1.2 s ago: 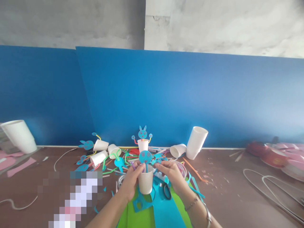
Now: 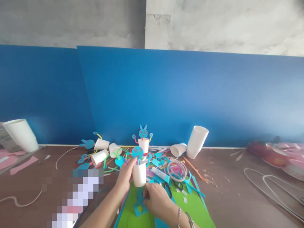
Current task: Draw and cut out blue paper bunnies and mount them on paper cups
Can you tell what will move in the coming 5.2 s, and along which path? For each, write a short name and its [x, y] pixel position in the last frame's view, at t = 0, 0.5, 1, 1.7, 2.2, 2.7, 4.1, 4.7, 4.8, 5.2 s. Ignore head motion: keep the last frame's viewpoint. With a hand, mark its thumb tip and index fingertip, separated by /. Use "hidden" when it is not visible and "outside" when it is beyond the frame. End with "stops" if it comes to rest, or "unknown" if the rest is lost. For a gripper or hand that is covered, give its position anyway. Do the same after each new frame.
paper cup puppet with blue face and straw arms: [139, 174] [141, 183] [134, 172] stops
thin white tape roll: [177, 170] [177, 170] [177, 170] [176, 168] [160, 167] [158, 168] [181, 172] stops
left hand: [138, 158]/[135, 163] [140, 164]/[134, 160] [149, 167]/[151, 164] [145, 164]/[147, 164] [150, 168]/[152, 159] [149, 168]/[149, 171] [145, 162]/[149, 166] [140, 159]/[149, 161] [140, 159]/[149, 160] [144, 163]/[152, 161]
right hand: [151, 202]/[144, 198] [158, 181]/[152, 181] [153, 172]/[150, 174] [175, 175]/[171, 173] [158, 176]/[156, 176] [153, 169]/[152, 178] [160, 164]/[159, 167] [151, 175]/[148, 178] [150, 176]/[147, 180] [151, 177]/[148, 177]

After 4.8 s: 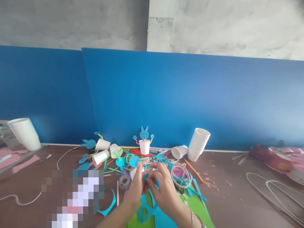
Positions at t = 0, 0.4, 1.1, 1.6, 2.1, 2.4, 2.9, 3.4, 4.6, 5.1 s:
left hand: [141, 160]/[150, 162] [145, 164]/[153, 163] [145, 167]/[150, 162] [152, 174]/[151, 179] [150, 172]/[149, 178] [150, 173]/[149, 179] [151, 173]/[150, 178] [150, 171]/[148, 178] [151, 175]/[151, 179] [149, 171]/[149, 177]
right hand: [151, 178]/[148, 182] [152, 178]/[149, 179] [151, 175]/[151, 180] [155, 168]/[154, 174] [154, 171]/[150, 172] [154, 170]/[149, 171] [153, 168]/[154, 172] [156, 165]/[155, 167] [154, 170]/[153, 171] [156, 170]/[153, 173]

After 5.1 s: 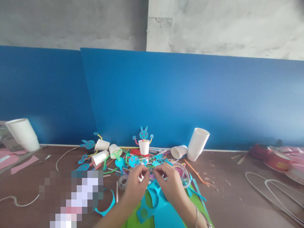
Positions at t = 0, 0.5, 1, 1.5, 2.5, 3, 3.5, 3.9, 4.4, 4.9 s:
paper cup puppet with blue face and straw arms: [141, 179] [141, 179] [141, 179] [141, 179] [141, 179] [141, 179] [138, 181] [140, 184] [143, 190] [143, 191]
small blue paper circle: [152, 171] [150, 172] [151, 172] [152, 172] [153, 170] [151, 168] [159, 159] [155, 164] [146, 166] [147, 167]
left hand: [149, 171]/[148, 177] [149, 173]/[150, 178] [149, 173]/[150, 177] [149, 174]/[151, 177] [147, 166]/[147, 173] [150, 167]/[149, 176] [131, 168]/[123, 180] [137, 166]/[135, 171] [145, 173]/[146, 169] [147, 171]/[147, 171]
right hand: [155, 171]/[153, 173] [153, 170]/[150, 173] [153, 171]/[149, 174] [154, 171]/[149, 173] [154, 169]/[152, 173] [152, 169]/[153, 171] [161, 159]/[161, 161] [157, 163]/[154, 163] [149, 164]/[147, 164] [150, 165]/[146, 165]

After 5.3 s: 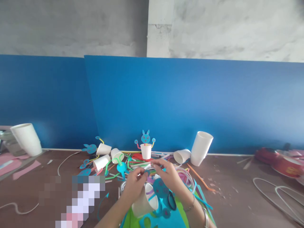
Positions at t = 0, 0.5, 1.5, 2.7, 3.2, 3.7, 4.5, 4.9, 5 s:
paper cup puppet with blue face and straw arms: [145, 201] [149, 197] [155, 200] [158, 199] [159, 201] [160, 206] [158, 203] [155, 200] [157, 201]
left hand: [148, 172]/[146, 179] [145, 167]/[143, 173] [145, 167]/[148, 176] [144, 169]/[145, 177] [147, 171]/[146, 180] [143, 174]/[142, 185] [142, 212]/[144, 205] [144, 208]/[143, 207] [144, 205]/[146, 209]
right hand: [154, 164]/[149, 163] [154, 170]/[154, 172] [154, 170]/[155, 169] [156, 169]/[156, 167] [155, 172]/[155, 169] [160, 178]/[158, 174] [162, 179]/[155, 170] [160, 177]/[153, 167] [160, 176]/[153, 167]

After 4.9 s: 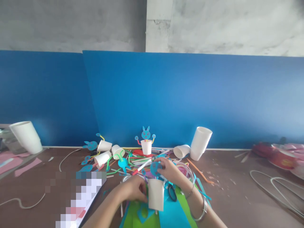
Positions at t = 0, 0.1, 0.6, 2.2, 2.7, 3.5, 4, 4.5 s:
paper cup puppet with blue face and straw arms: [156, 193] [158, 194] [157, 194] [151, 199] stops
small blue paper circle: hidden hidden hidden [156, 162] [150, 160] stops
left hand: [146, 201]/[144, 200] [146, 198]/[147, 201] [144, 203]/[150, 198] [158, 169]/[158, 163] [151, 159]/[150, 164] [152, 159]/[150, 162] [149, 157]/[148, 160] [149, 156]/[147, 159]
right hand: [160, 171]/[154, 162] [160, 170]/[154, 162] [162, 171]/[154, 163] [159, 166]/[156, 166] [179, 163]/[176, 168] [167, 176]/[165, 177] unknown

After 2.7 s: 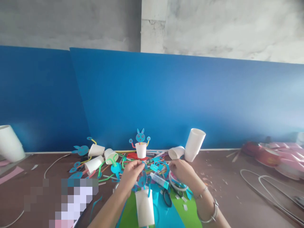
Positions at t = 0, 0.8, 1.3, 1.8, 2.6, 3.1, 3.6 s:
glue stick: [160, 181] [157, 178] hidden hidden [153, 168] [154, 167] [153, 170]
right hand: [174, 166]/[171, 171] [162, 180]/[160, 181] unknown

